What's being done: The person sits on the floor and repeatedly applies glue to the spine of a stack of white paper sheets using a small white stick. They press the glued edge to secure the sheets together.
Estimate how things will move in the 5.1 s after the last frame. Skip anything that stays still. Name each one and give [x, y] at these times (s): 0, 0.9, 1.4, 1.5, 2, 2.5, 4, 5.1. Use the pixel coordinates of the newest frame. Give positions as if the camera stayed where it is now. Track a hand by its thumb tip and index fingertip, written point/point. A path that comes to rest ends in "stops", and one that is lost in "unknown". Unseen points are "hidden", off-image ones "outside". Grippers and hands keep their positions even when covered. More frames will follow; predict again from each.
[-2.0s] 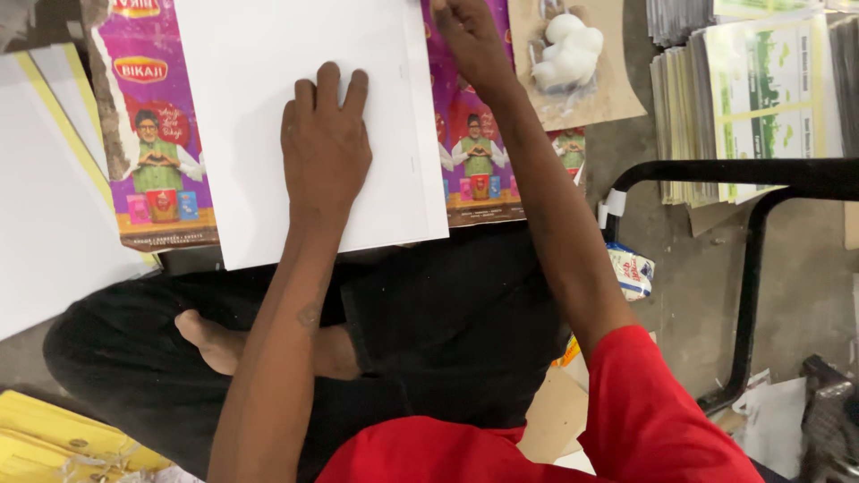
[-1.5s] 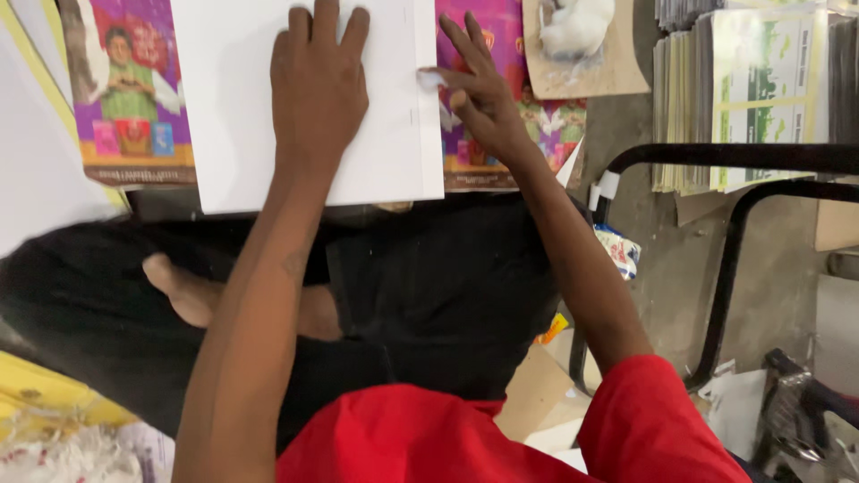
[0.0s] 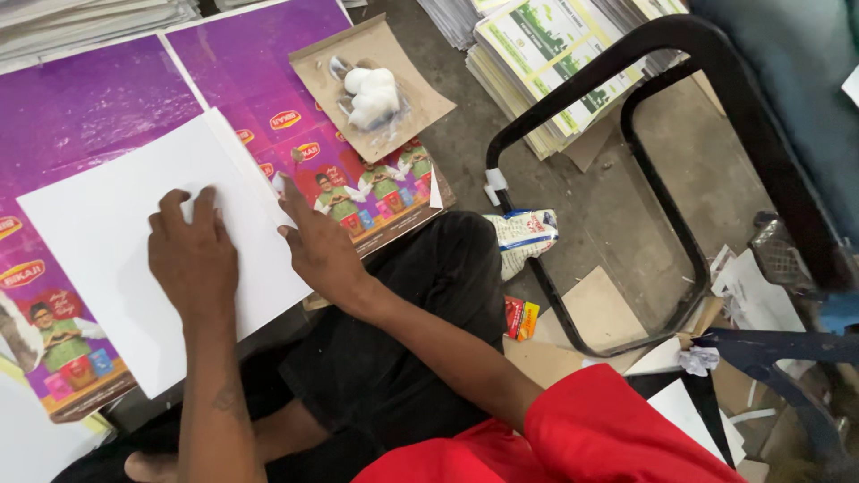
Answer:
white paper booklet with yellow strip: [161, 241] [170, 252] [160, 250] [159, 250] [168, 247] [169, 250] [168, 251] [180, 263]
left hand: [215, 218]/[209, 200] [260, 196]/[217, 212] [246, 203]/[232, 216] [246, 205]/[232, 217] [249, 216]/[203, 208] [244, 216]/[205, 208] [204, 232]/[195, 199] [123, 309]/[93, 312]
right hand: [284, 233]/[287, 174] [282, 232]/[295, 175] [275, 231]/[288, 165] [274, 231]/[285, 165] [250, 201]/[269, 112] unknown

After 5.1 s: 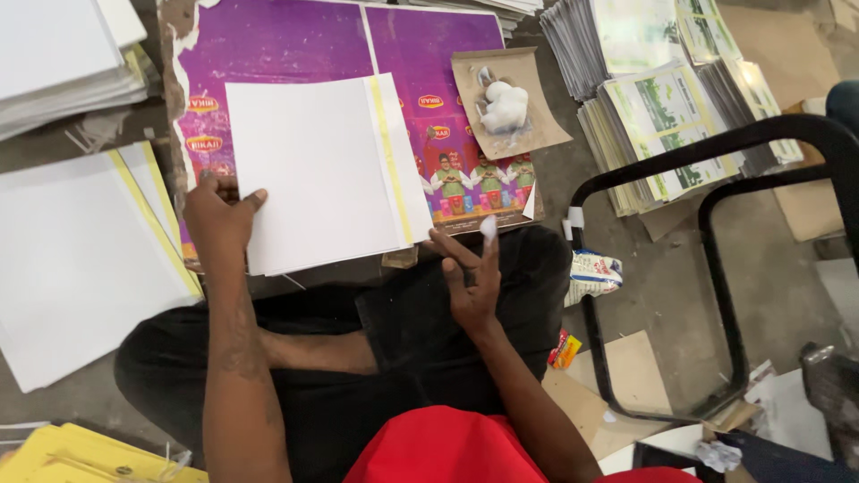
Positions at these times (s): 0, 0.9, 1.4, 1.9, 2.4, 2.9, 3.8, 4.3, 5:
white paper booklet with yellow strip: [322, 174] [265, 205] [275, 191] [186, 215] [56, 270] stops
loose plain white sheets: hidden hidden hidden [329, 196] [281, 198] [298, 202] [266, 271] [334, 256] [432, 266]
left hand: [264, 194]/[242, 188] [202, 238]/[171, 231] [214, 237]/[190, 231] [102, 263]/[84, 249] [26, 318]/outside [249, 276]/[209, 248] [180, 350]/[165, 319] [253, 331]/[235, 311] [380, 361]/[356, 337]
right hand: [448, 259]/[492, 216] [379, 244]/[401, 195] [351, 246]/[378, 190] [352, 239]/[394, 185] [352, 250]/[388, 187] [399, 244]/[421, 185] [425, 280]/[414, 255] [451, 300]/[496, 252] [512, 332]/[559, 305]

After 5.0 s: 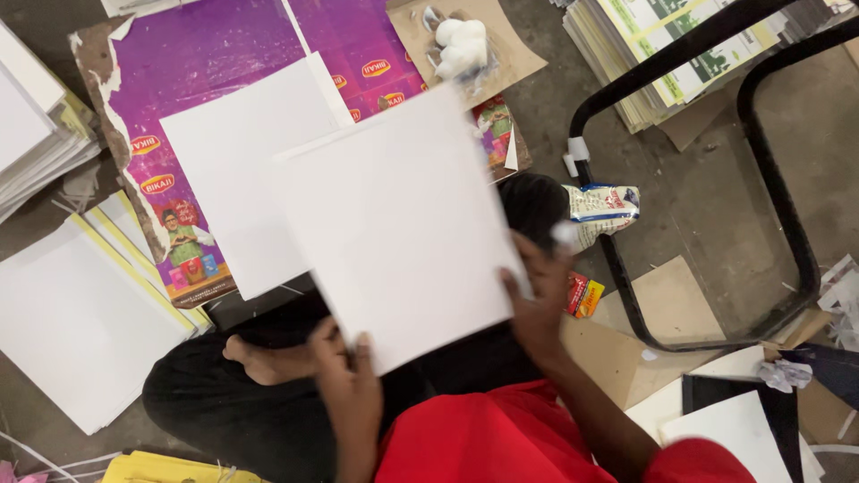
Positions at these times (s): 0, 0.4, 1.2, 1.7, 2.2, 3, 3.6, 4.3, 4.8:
loose plain white sheets: [396, 228] [623, 326] [584, 322] stops
left hand: [367, 335]/[342, 316] [436, 306]/[416, 264] [273, 136]/[269, 123] [276, 142]/[268, 124] [276, 144]/[269, 127] [328, 133]/[264, 129] [318, 143]/[293, 146] [310, 133]/[296, 156] [331, 134]/[294, 154]
right hand: [502, 273]/[545, 234] [676, 387]/[747, 367] [402, 153]/[392, 106] [297, 38]/[285, 22] [351, 104]/[320, 109] [396, 229]/[371, 193] [403, 201]/[395, 147] [382, 138]/[396, 82] [382, 154]/[400, 101]

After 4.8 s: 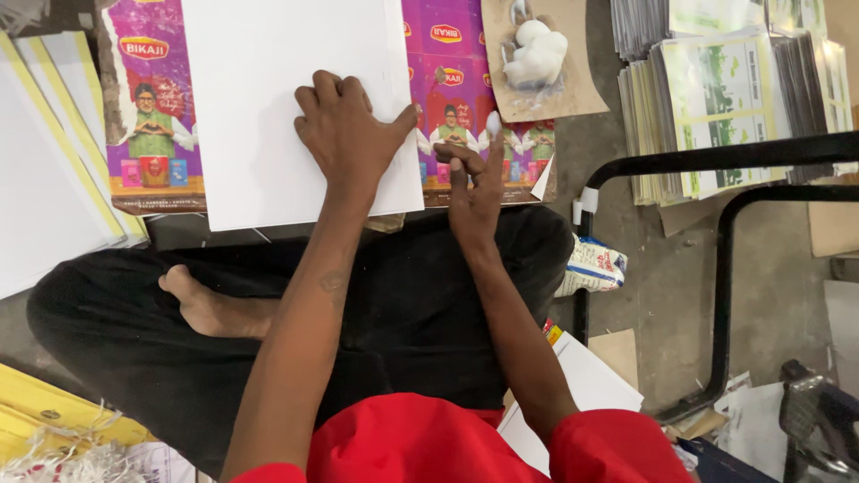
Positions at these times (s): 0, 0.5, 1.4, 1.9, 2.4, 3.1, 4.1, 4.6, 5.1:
white paper booklet with yellow strip: [302, 97] [310, 102] [308, 110] [308, 111] [314, 119] [49, 168] stops
left hand: [411, 114]/[365, 116] [385, 113]/[375, 118] [397, 115]/[370, 108] [390, 116]/[365, 104] [384, 121]/[367, 110] [373, 118]/[370, 109] unknown
right hand: [454, 158]/[498, 119] [443, 157]/[480, 117] [418, 155]/[476, 102] [390, 79]/[456, 4] [387, 32]/outside [400, 221]/[472, 139] [447, 229]/[493, 171] [455, 51]/[423, 1] [447, 20]/[411, 11]

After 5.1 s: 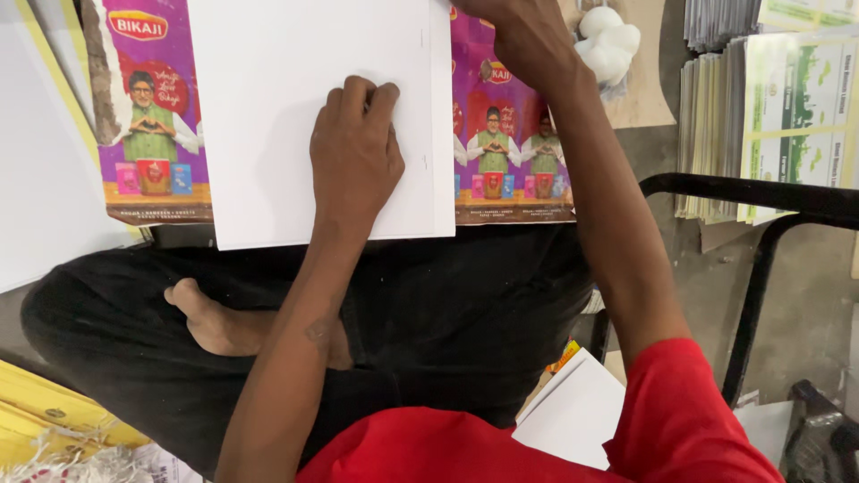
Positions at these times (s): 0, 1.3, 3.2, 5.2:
white paper booklet with yellow strip: [322, 114] [322, 114] [314, 117] [11, 172]
left hand: [380, 118]/[388, 92] [439, 131]/[371, 79] [403, 146]/[386, 124] unknown
right hand: [497, 10]/outside [491, 248]/[457, 235] unknown

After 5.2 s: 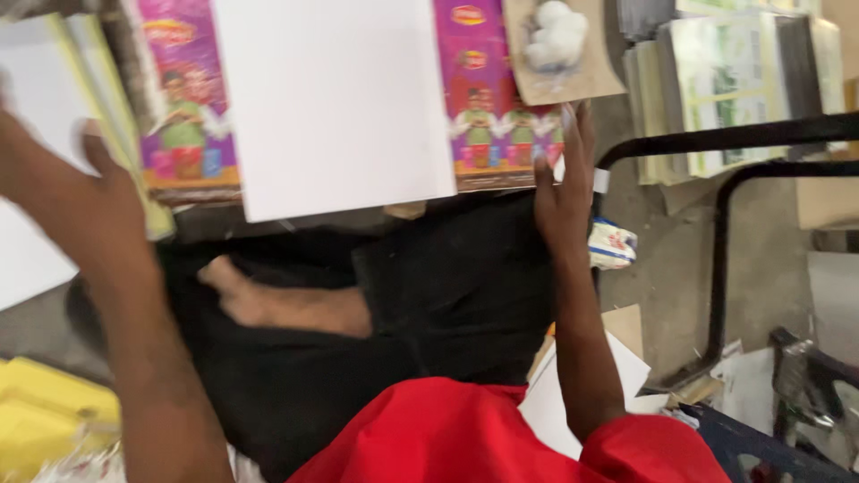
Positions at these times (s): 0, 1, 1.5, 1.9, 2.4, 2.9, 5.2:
right hand: [544, 160]/[574, 110] [599, 114]/[598, 59] [461, 27]/outside unknown

